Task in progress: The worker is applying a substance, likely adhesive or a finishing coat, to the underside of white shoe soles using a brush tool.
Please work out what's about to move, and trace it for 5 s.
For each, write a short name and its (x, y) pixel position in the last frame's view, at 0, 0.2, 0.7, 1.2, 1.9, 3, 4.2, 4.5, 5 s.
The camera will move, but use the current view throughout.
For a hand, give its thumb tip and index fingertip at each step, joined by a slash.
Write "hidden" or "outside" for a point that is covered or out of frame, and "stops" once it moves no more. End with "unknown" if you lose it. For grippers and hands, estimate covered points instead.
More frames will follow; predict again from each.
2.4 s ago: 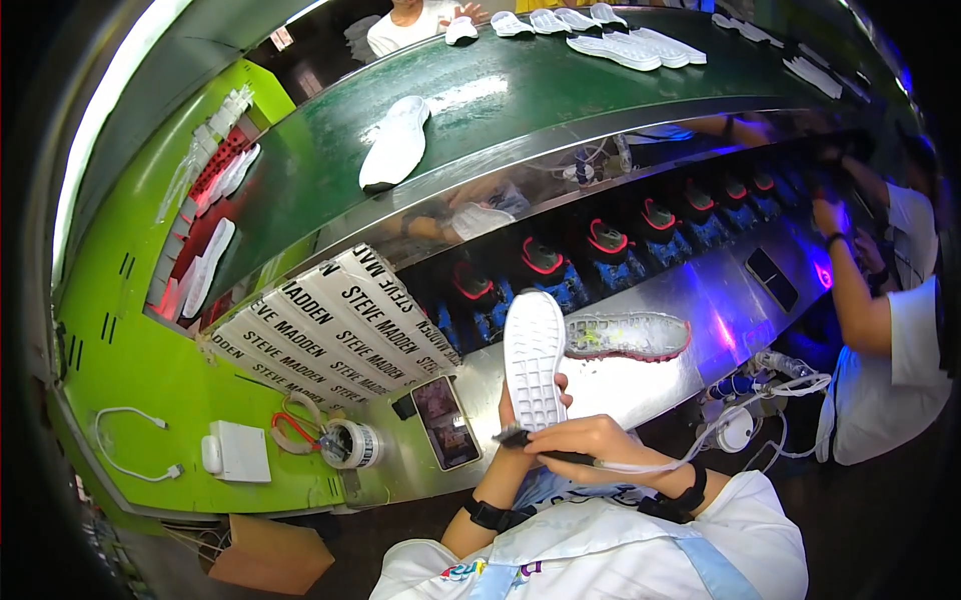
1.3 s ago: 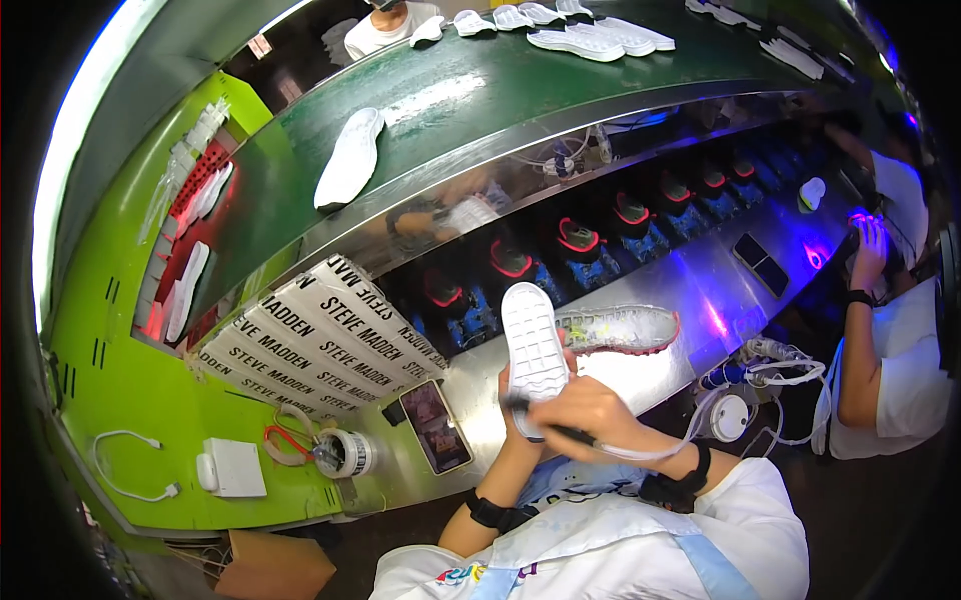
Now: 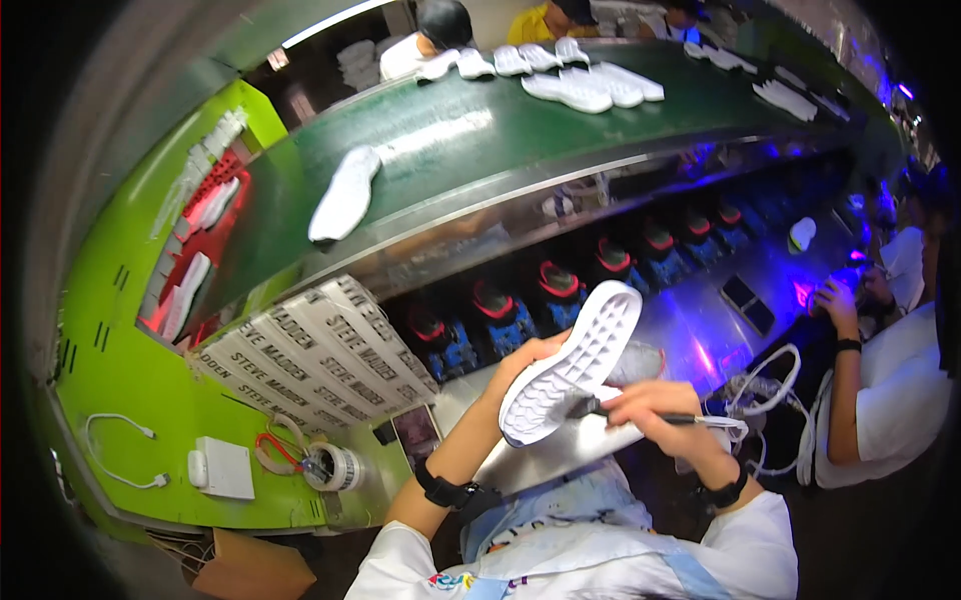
black glue brush with hose: (638, 412) (667, 382) (682, 372) (658, 397) (533, 450) (550, 418) (623, 428) (661, 390) (670, 378)
white shoe sole: (571, 364) (429, 170) (321, 207) stops
white shoe sole: (566, 93) (566, 93) (555, 98) (513, 320) (493, 387) (515, 388) (553, 410) (509, 274) (366, 193)
white shoe sole: (601, 87) (601, 87) (601, 87) (601, 87) (601, 87) (601, 87) (601, 87) (601, 87) (548, 96)
left hand: (553, 343)/(591, 334) (474, 193)/(515, 173) (597, 106)/(583, 106) (489, 326)/(509, 300) (464, 392)/(507, 377) (489, 396)/(528, 368) (565, 390)/(571, 400) (502, 255)/(557, 259) (594, 124)/(585, 106)
right hand: (646, 407)/(631, 412) (695, 375)/(664, 386) (682, 379)/(682, 362) (652, 405)/(646, 390) (530, 470)/(514, 457) (539, 451)/(530, 436) (619, 428)/(609, 430) (665, 390)/(645, 396) (663, 388)/(668, 364)

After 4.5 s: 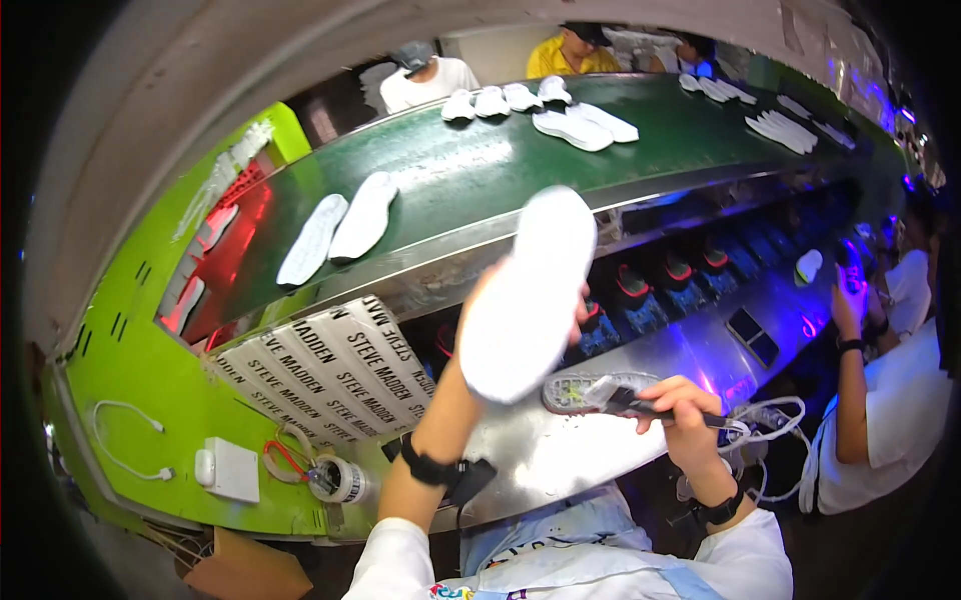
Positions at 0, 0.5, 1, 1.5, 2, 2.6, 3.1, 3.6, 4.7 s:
black glue brush with hose: (664, 409) (672, 399) (672, 401) (551, 438) (546, 494) (571, 437) (554, 463) (563, 473) (660, 398)
white shoe sole: (527, 294) (394, 212) stops
white shoe sole: (572, 130) (561, 128) (496, 269) (521, 434) (549, 440) (525, 427) (503, 407) (558, 412) (412, 201)
white shoe sole: (605, 123) (605, 123) (605, 123) (605, 123) (605, 123) (605, 123) (605, 123) (605, 123) (540, 129)
left hand: (516, 278)/(567, 284) (603, 154)/(595, 136) (479, 281)/(484, 254) (487, 436)/(516, 423) (525, 417)/(551, 425) (496, 432)/(538, 410) (475, 410)/(518, 388) (540, 404)/(572, 402) (578, 150)/(563, 135)
right hand: (667, 409)/(648, 415) (665, 409)/(670, 386) (663, 412)/(663, 391) (537, 466)/(533, 449) (547, 501)/(531, 494) (555, 451)/(548, 435) (539, 477)/(529, 470) (558, 488)/(547, 481) (660, 404)/(664, 385)

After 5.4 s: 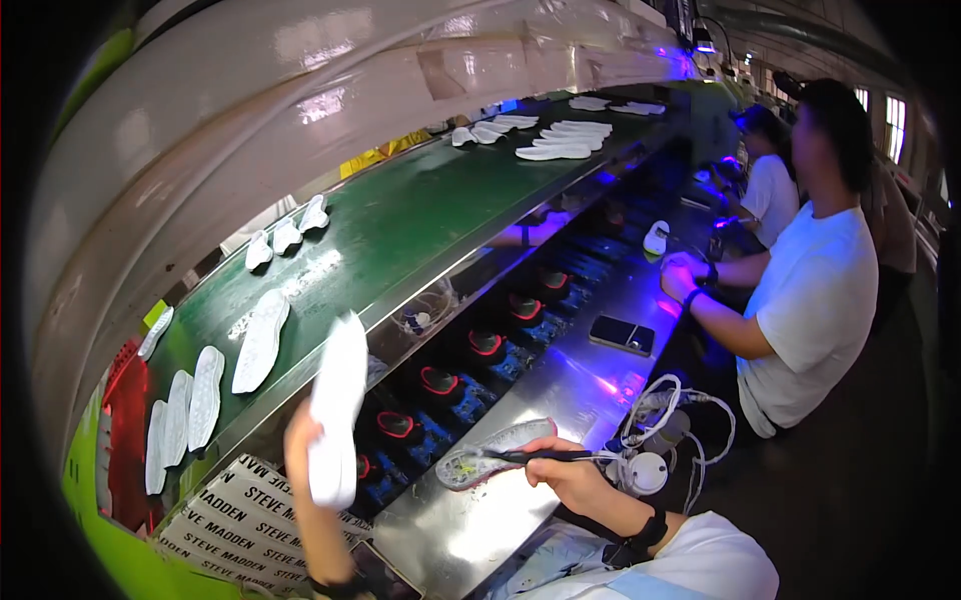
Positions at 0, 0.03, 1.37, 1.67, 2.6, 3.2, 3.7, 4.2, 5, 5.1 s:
black glue brush with hose: (538, 456) (533, 468) (487, 500) (457, 509) (479, 535) (516, 464) (491, 522) (468, 475) (467, 528) (471, 538)
white shoe sole: (338, 409) (349, 444) (443, 515) (426, 502) (450, 487) (455, 504) (434, 493) (450, 498) (424, 500) (419, 496)
left hand: (312, 425)/(328, 396) (329, 452)/(349, 419) (411, 505)/(444, 496) (410, 513)/(430, 481) (431, 483)/(465, 477) (453, 495)/(466, 489) (415, 500)/(439, 470) (428, 508)/(452, 484) (399, 512)/(424, 480) (394, 507)/(421, 474)
right hand: (533, 466)/(521, 451) (522, 481)/(509, 467) (491, 527)/(473, 521) (453, 527)/(440, 517) (474, 543)/(471, 545) (506, 468)/(507, 477) (473, 517)/(478, 533) (453, 463)/(457, 472) (460, 524)/(459, 531) (461, 531)/(464, 541)

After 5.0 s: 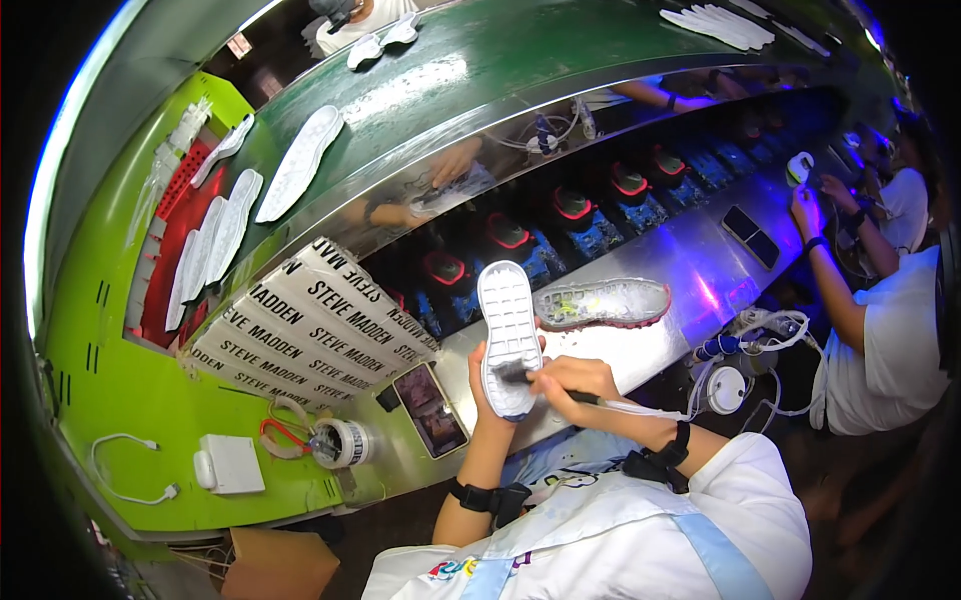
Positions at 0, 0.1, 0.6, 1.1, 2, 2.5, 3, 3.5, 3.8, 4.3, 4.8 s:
black glue brush with hose: (553, 387) (552, 401) (562, 422) (573, 340) (553, 347) (618, 289) (626, 315) (624, 319) (630, 329) (635, 320) (657, 317)
white shoe sole: (509, 339) (507, 333) (520, 331) (538, 341) (518, 347) (480, 343) (260, 179) stops
left hand: (477, 346)/(514, 316) (474, 339)/(516, 308) (484, 339)/(544, 310) (501, 346)/(538, 324) (491, 356)/(529, 329) (447, 337)/(503, 303) (286, 212)/(237, 216) (267, 231)/(212, 225) (233, 237)/(180, 254) (195, 267)/(163, 294) (207, 265)/(220, 242)
right hand: (546, 381)/(541, 388) (545, 390)/(542, 401) (556, 420)/(554, 426) (571, 337)/(565, 334) (556, 336)/(543, 339) (666, 285)/(635, 289) (654, 297)/(627, 307) (653, 306)/(629, 318) (651, 310)/(628, 320) (660, 305)/(641, 314) (681, 315)/(662, 315)

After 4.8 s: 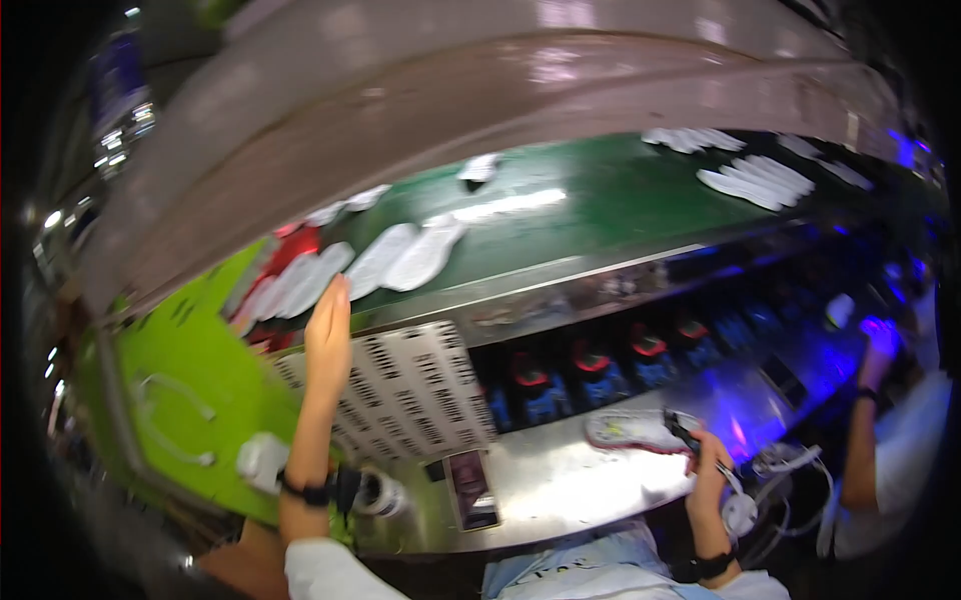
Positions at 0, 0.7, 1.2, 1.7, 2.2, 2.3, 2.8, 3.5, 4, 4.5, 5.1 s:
black glue brush with hose: (688, 438) (697, 457) (669, 446) stops
left hand: (337, 297)/(347, 283) (468, 559)/(679, 462) (370, 537)/(491, 444) (459, 481)/(449, 460) (459, 480)/(448, 458) (461, 481)/(450, 460) (446, 481)/(439, 462) (454, 494)/(462, 487) (452, 523)/(460, 517) (455, 518)/(458, 504) (458, 528)/(463, 521)
right hand: (709, 436)/(692, 437) (709, 454)/(695, 451) (672, 453)/(665, 447) (659, 456)/(656, 448) stops

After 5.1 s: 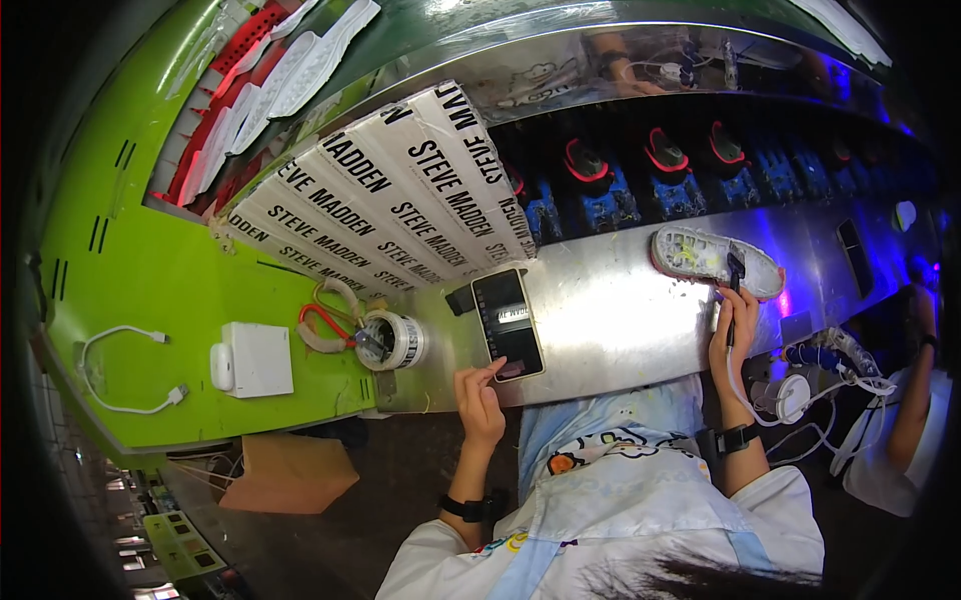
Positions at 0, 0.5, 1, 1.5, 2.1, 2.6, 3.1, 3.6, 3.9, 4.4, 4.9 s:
black glue brush with hose: (734, 292) (734, 294) (734, 293) (731, 291) (719, 302) (740, 310) (648, 350) (629, 403) (666, 381) (712, 287) (667, 361)
white shoe sole: (830, 27) (830, 27) (830, 27) (830, 27) outside (723, 12) (630, 307) (609, 282) (664, 324) (653, 293) (630, 269)
left hand: (487, 384)/(494, 371) (485, 377)/(488, 360) (458, 348)/(467, 336) (471, 318)/(463, 292) (822, 37)/(808, 23) (681, 7)/outside (588, 301)/(632, 290) (570, 277)/(618, 268) (649, 292)/(663, 312) (606, 290)/(657, 270) (596, 261)/(646, 233)
right hand: (728, 305)/(725, 293) (728, 306)/(725, 294) (729, 306)/(726, 294) (725, 306)/(723, 294) (710, 311)/(723, 290) (729, 308)/(737, 296) (643, 360)/(640, 343) (623, 416)/(609, 403) (667, 399)/(645, 384) (705, 298)/(709, 271) (651, 366)/(639, 359)

